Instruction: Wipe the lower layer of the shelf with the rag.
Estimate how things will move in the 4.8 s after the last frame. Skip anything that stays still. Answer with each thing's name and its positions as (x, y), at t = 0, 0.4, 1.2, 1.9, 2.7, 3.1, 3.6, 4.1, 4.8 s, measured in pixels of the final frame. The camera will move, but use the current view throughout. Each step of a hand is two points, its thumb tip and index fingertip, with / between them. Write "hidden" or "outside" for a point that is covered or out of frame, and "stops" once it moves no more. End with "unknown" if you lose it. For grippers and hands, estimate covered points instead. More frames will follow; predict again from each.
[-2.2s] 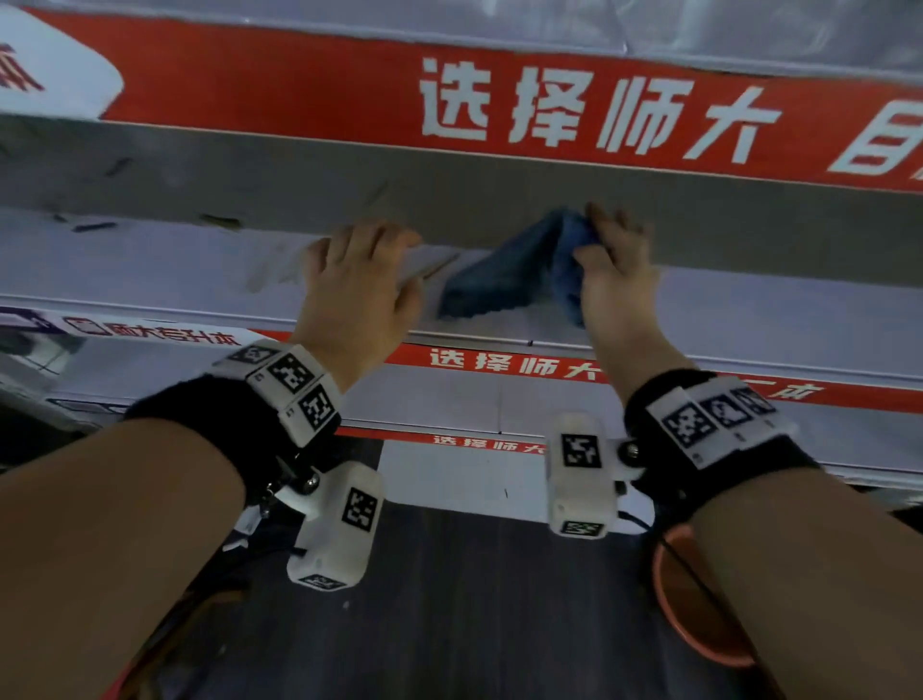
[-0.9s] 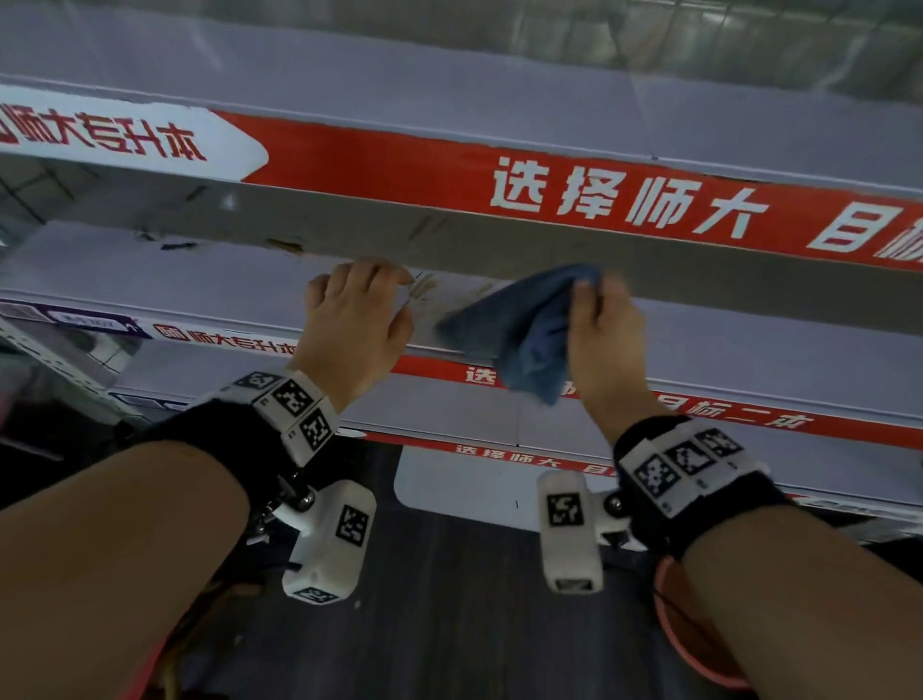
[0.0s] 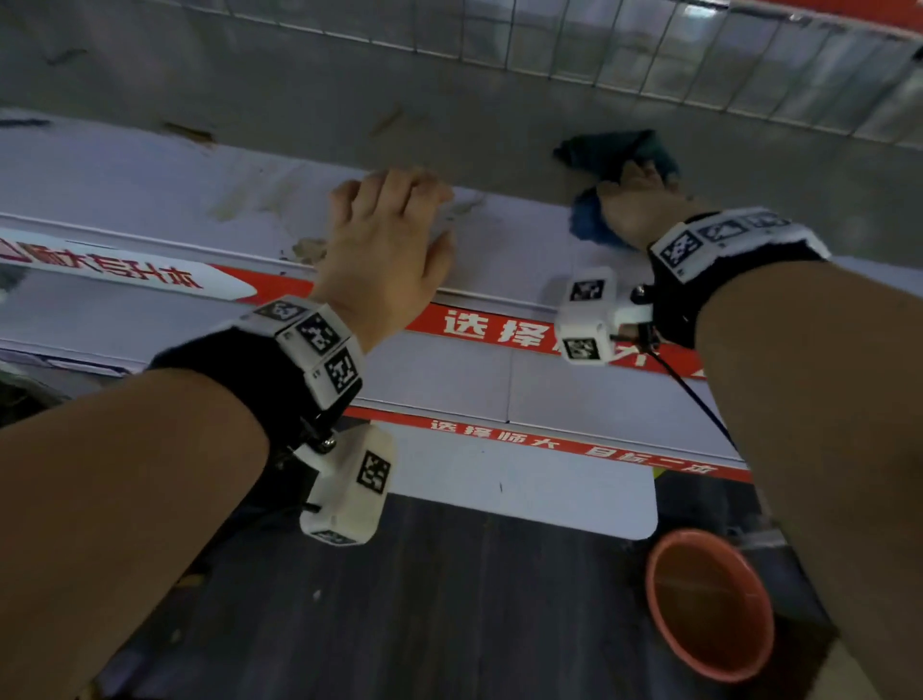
blue rag: (611, 170) (561, 187) (521, 201) (397, 186) (366, 179) (450, 180) (311, 157) (374, 146) (431, 117)
left hand: (445, 239)/(436, 202) (442, 241)/(429, 208) (227, 260)/(215, 226) (177, 258)/(161, 247) (179, 258)/(155, 258) (163, 232)/(150, 245) (171, 235)/(156, 249) (164, 177)/(158, 181) (186, 150)/(171, 159)
right hand: (601, 190)/(620, 169) (574, 209)/(573, 194) (498, 243)/(538, 205) (364, 229)/(416, 183) (326, 227)/(376, 174) (401, 228)/(462, 191) (299, 203)/(339, 157) (362, 178)/(391, 187) (426, 140)/(448, 128)

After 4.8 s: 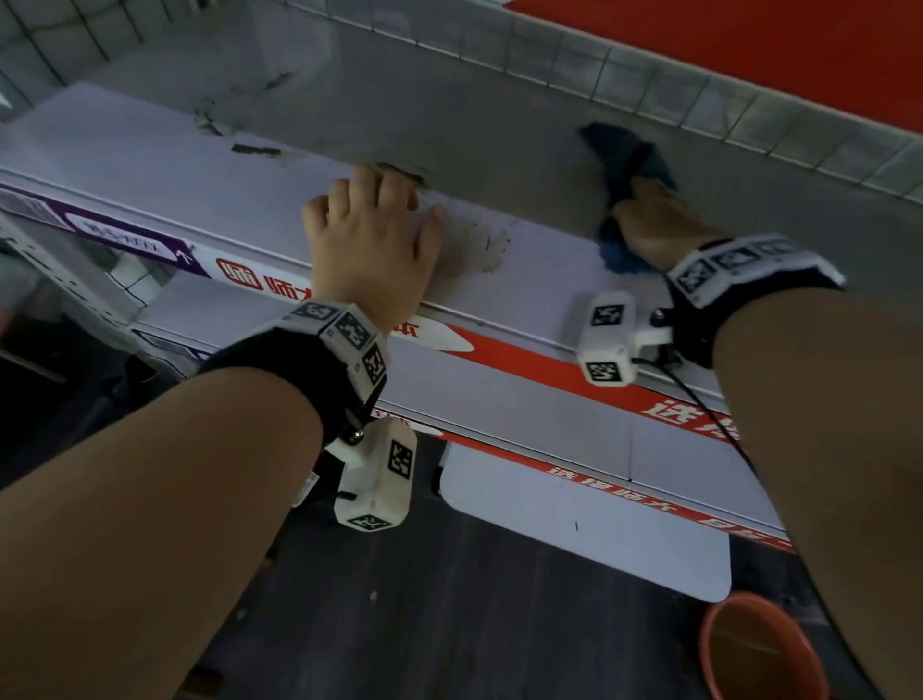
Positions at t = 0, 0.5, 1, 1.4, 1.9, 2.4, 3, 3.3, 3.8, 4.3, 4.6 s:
blue rag: (625, 180) (620, 192) (512, 206) (663, 273) (551, 248) (425, 204) (494, 214) (446, 199) (358, 429) (343, 471) (380, 438)
left hand: (430, 208)/(401, 209) (425, 205)/(395, 207) (427, 204)/(397, 203) (425, 203)/(398, 200) (328, 242)/(298, 218) (285, 240)/(277, 251) (276, 219)/(270, 249) (274, 217)/(268, 251) (273, 282)/(268, 297) (345, 433)/(356, 413) (344, 369)/(347, 370)
right hand: (621, 205)/(632, 190) (606, 218)/(622, 196) (511, 240)/(515, 206) (632, 313)/(672, 277) (500, 289)/(548, 244) (379, 241)/(431, 198) (433, 261)/(505, 226) (387, 234)/(451, 203) (355, 430)/(361, 397) (345, 428)/(353, 393) (388, 441)/(411, 397)

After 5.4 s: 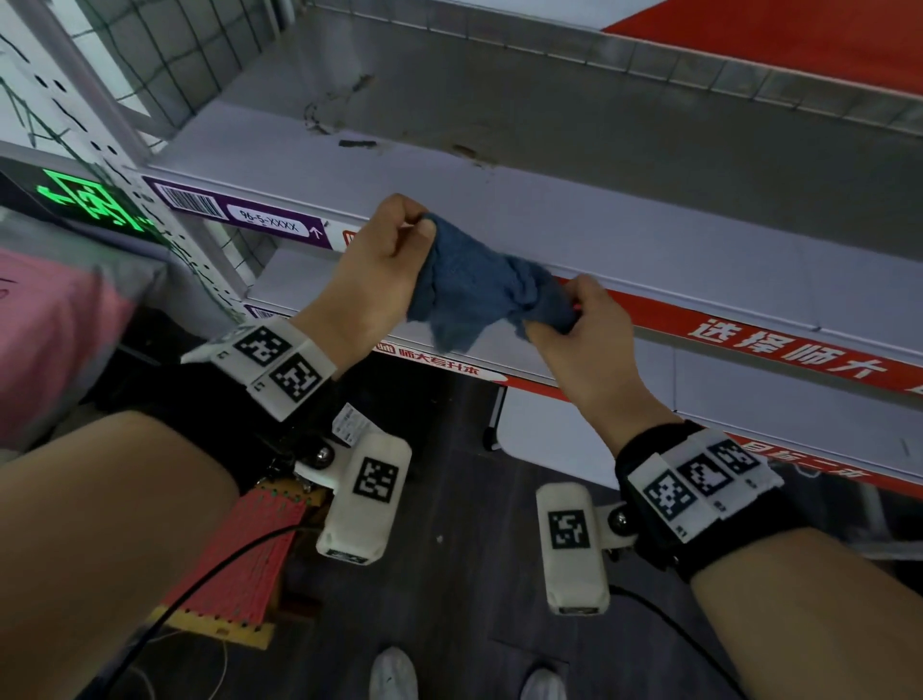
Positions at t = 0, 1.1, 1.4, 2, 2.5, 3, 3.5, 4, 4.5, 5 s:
blue rag: (479, 286) (587, 215) (575, 168) (496, 115) (606, 147) (412, 144) (479, 158) (372, 113) (321, 239) (360, 313)
left hand: (427, 219)/(437, 226) (407, 215)/(409, 212) (369, 192)/(356, 170) (323, 167)/(317, 147) (314, 170)/(310, 141) (313, 173)/(314, 150) (214, 156)/(215, 164) (210, 171)/(199, 158) (238, 190)/(234, 168) (320, 237)/(330, 221)
right hand: (523, 324)/(546, 312) (541, 246)/(561, 240) (528, 194)/(554, 164) (438, 137)/(464, 114) (555, 173)/(589, 148) (378, 190)/(388, 155) (423, 195)/(457, 163) (365, 153)/(355, 138) (357, 269)/(334, 277) (395, 283)/(376, 274)

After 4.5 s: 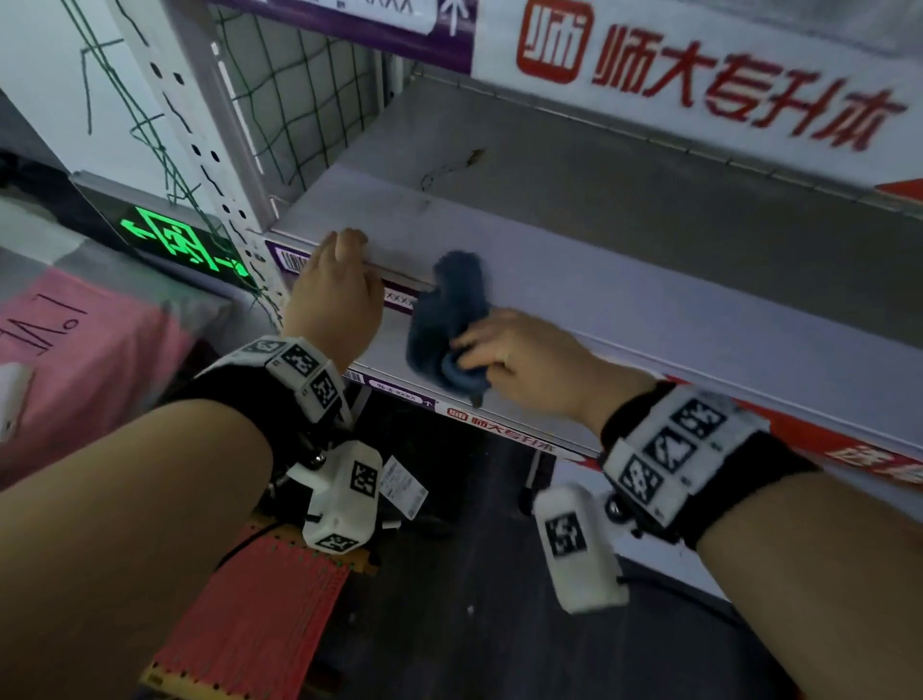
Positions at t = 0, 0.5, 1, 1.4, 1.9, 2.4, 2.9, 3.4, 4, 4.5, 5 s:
blue rag: (450, 326) (485, 408) (471, 372) (531, 319) (527, 262) (489, 184) (472, 169) (411, 210) (449, 175) (394, 275) (479, 226)
left hand: (365, 268)/(360, 243) (450, 325)/(456, 306) (449, 354)/(457, 346) (479, 326)/(465, 290) (389, 261)/(373, 236) (355, 180)/(341, 164) (363, 182)/(341, 171) (359, 178)/(338, 172) (354, 172)/(336, 161) (328, 209)/(327, 212) (324, 231)/(322, 231)
right hand: (487, 362)/(456, 364) (528, 381)/(503, 367) (509, 377)/(522, 350) (543, 313)/(561, 263) (511, 276)/(547, 257) (472, 197)/(492, 167) (474, 179)/(476, 163) (410, 217)/(401, 207) (439, 181)/(449, 172) (404, 293)/(378, 263) (448, 228)/(475, 232)

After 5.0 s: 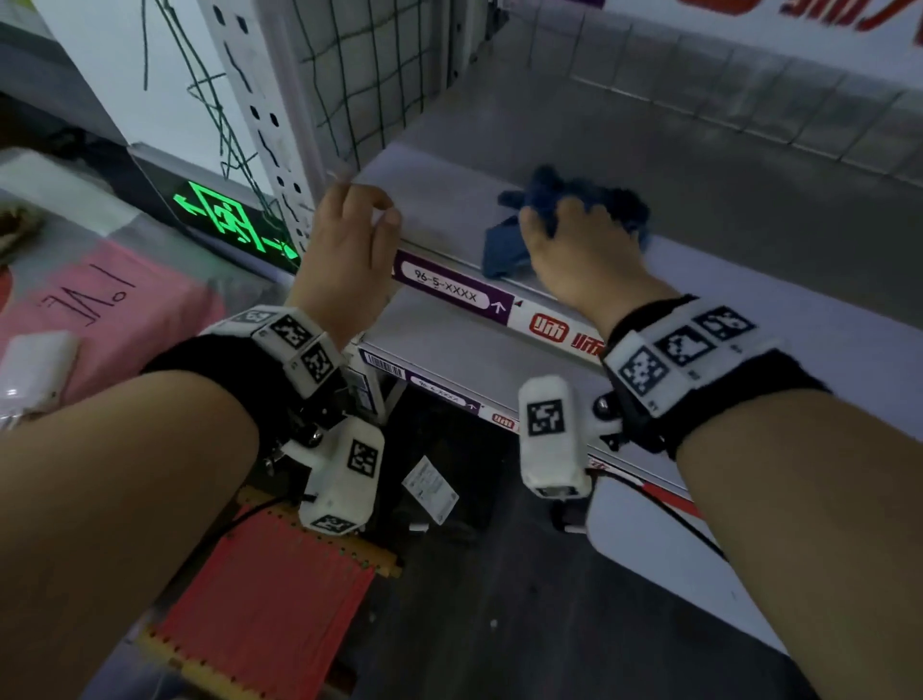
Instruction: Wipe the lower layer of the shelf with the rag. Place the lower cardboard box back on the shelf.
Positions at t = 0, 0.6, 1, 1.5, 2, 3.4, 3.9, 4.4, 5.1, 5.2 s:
blue rag: (560, 214) (431, 195) (682, 230) outside outside outside outside outside outside outside
left hand: (391, 209)/(386, 210) (350, 195)/(350, 198) (501, 228)/(492, 227) (896, 368)/(852, 360) outside outside outside outside outside outside
right hand: (526, 213)/(552, 221) (390, 208)/(397, 169) (636, 233)/(657, 201) outside outside outside outside outside outside outside

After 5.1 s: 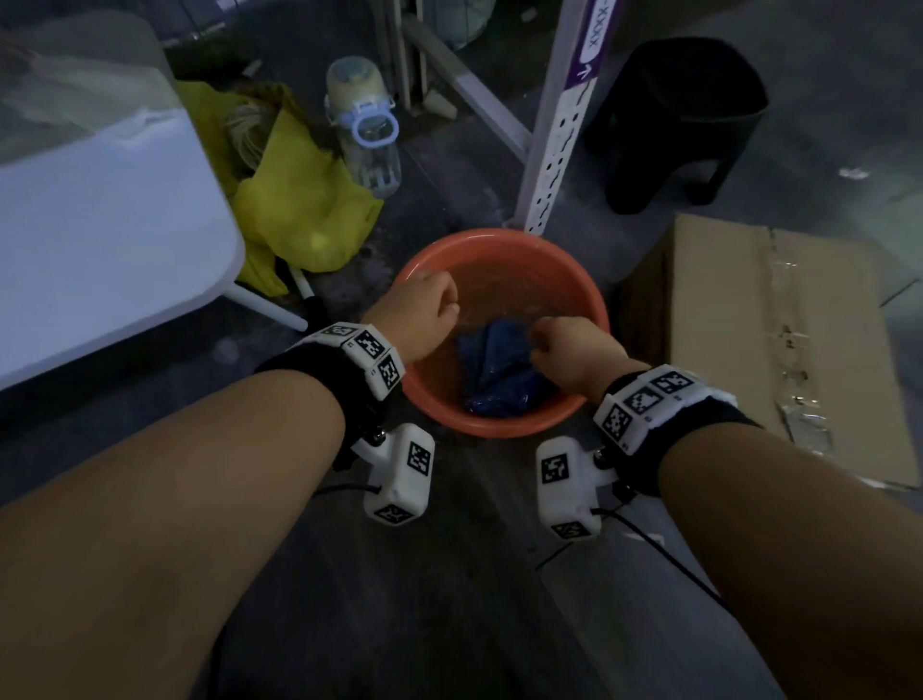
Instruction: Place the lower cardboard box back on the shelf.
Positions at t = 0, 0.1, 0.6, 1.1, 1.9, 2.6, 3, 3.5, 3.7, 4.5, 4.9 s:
brown cardboard box: (772, 343) (772, 343) (772, 343) (744, 350) (800, 202) outside hidden hidden hidden hidden hidden
left hand: (454, 304)/(450, 298) (468, 314)/(463, 306) (688, 289)/(638, 265) (740, 332)/(689, 327) (744, 179)/(705, 173) unknown
right hand: (531, 350)/(528, 340) (550, 343)/(544, 331) (769, 333)/(800, 290) (831, 392)/(892, 406) outside unknown

